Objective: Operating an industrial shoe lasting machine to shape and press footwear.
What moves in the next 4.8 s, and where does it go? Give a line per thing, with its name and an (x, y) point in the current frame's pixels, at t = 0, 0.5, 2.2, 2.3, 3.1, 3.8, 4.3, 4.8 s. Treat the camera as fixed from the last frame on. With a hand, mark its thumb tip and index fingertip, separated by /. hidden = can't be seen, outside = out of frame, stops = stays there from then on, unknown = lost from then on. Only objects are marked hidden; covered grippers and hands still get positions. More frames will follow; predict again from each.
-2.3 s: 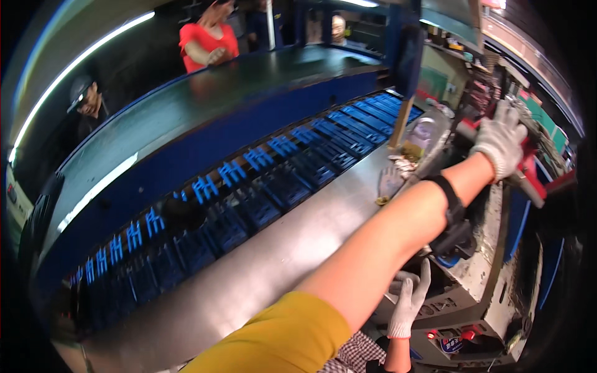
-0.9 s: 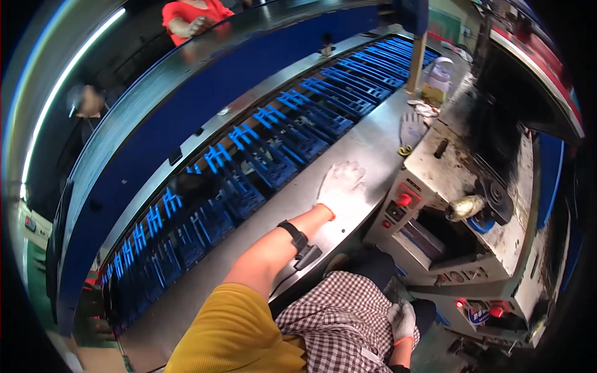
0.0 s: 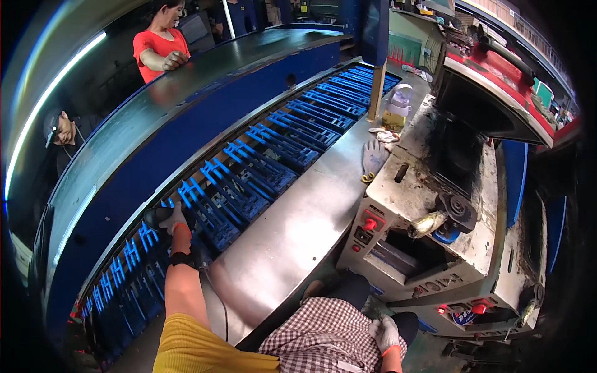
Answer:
black shoe on a green last: (160, 216) (163, 213) (181, 213) stops

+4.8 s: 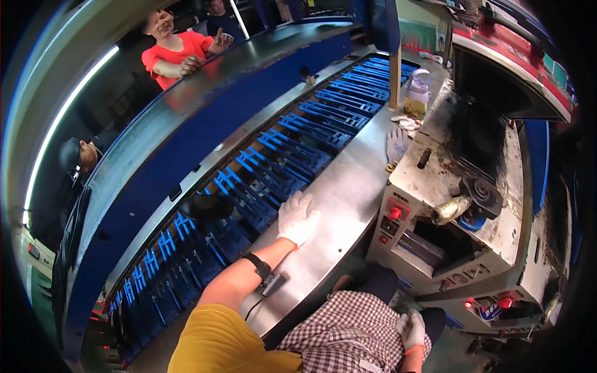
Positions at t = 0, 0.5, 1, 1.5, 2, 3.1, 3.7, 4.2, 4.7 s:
black shoe on a green last: (207, 206) (207, 206) (207, 206) (208, 201) (222, 199) (311, 212) stops
left hand: (316, 211)/(309, 196) (315, 211)/(308, 196) (264, 199)/(245, 190) (210, 197)/(205, 213) (196, 182)/(204, 188) (275, 216)/(266, 203) (281, 228)/(273, 215) stops

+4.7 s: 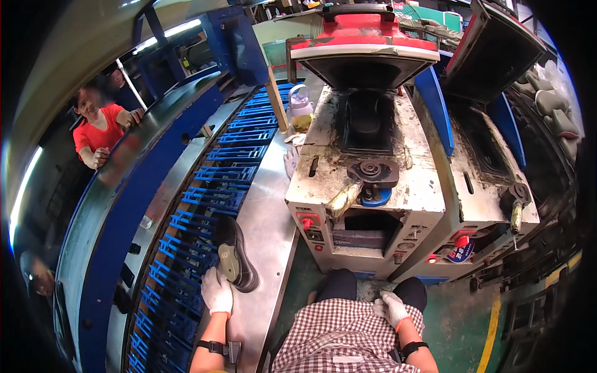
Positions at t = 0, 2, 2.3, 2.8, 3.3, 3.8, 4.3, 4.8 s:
left hand: (224, 276)/(214, 269) (188, 261)/(174, 242) (402, 365)/(427, 357) outside outside (344, 330)/(355, 329) (342, 286)/(343, 276) (341, 294)/(342, 285)
right hand: (384, 295)/(381, 293) (379, 288)/(376, 290) (384, 291)/(383, 285) (404, 301)/(400, 295) (393, 310)/(389, 303) (414, 313)/(415, 305) (423, 335)/(426, 333) (408, 345)/(402, 350)

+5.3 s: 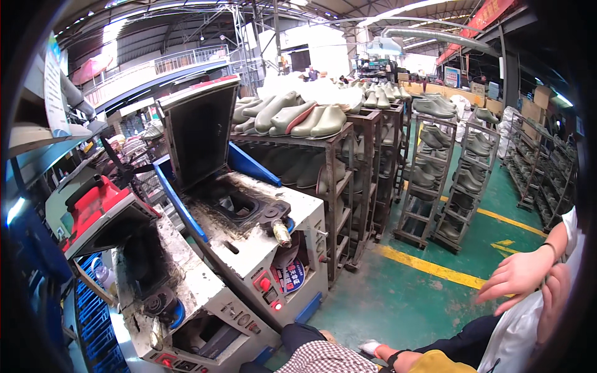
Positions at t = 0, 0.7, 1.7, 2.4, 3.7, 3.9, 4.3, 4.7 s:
black shoe on a green last: hidden hidden hidden hidden (193, 321) (220, 246) (227, 198) (230, 196)
right hand: (355, 347)/(358, 350) (360, 337)/(360, 337) (361, 348)/(364, 352) (369, 347)/(369, 345) (216, 354)/(198, 303) (233, 238)/(223, 222) (226, 194)/(223, 182) (230, 212)/(226, 195)

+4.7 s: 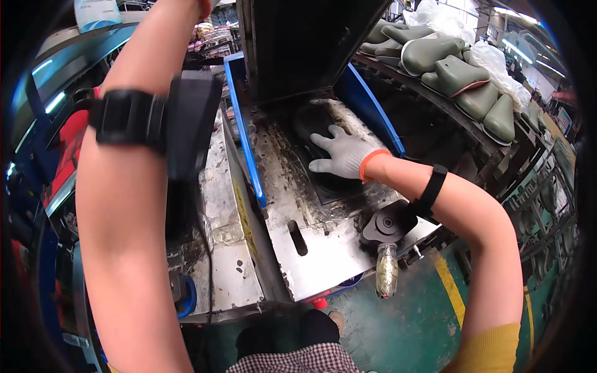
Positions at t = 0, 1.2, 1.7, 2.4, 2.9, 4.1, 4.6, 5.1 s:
red press lid with oval sticker: (308, 42) (324, 134) stops
cam lock lever with taped handle: (387, 248) (404, 227) (398, 226) stops
left hand: outside (320, 201)/(308, 172) (313, 201)/(307, 176) (186, 331)/(178, 327) (246, 329)/(243, 324) (272, 301)/(277, 304) (333, 301)/(334, 287) (344, 189)/(343, 161)
right hand: (316, 167)/(319, 136) (443, 200)/(446, 186) (420, 195)/(419, 187) (360, 304)/(360, 297) (269, 293)/(278, 291) (426, 252)/(423, 249) (403, 256)/(404, 255) outside

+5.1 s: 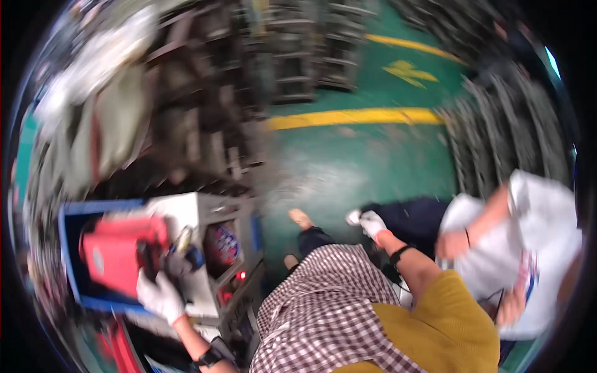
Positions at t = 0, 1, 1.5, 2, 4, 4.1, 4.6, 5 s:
left hand: (159, 273)/(143, 267) (466, 253)/(471, 255) (470, 297)/(476, 295) (424, 334)/(424, 340) (399, 361)/(399, 369) (409, 364)/(411, 370) (443, 354)/(450, 356) (446, 357)/(454, 357)
right hand: (359, 221)/(360, 218) (405, 298)/(403, 299) (348, 302)/(348, 304) (375, 300)/(370, 300) (353, 328)/(346, 337) (352, 337)/(345, 345) (365, 360)/(363, 365) (366, 361)/(364, 365)

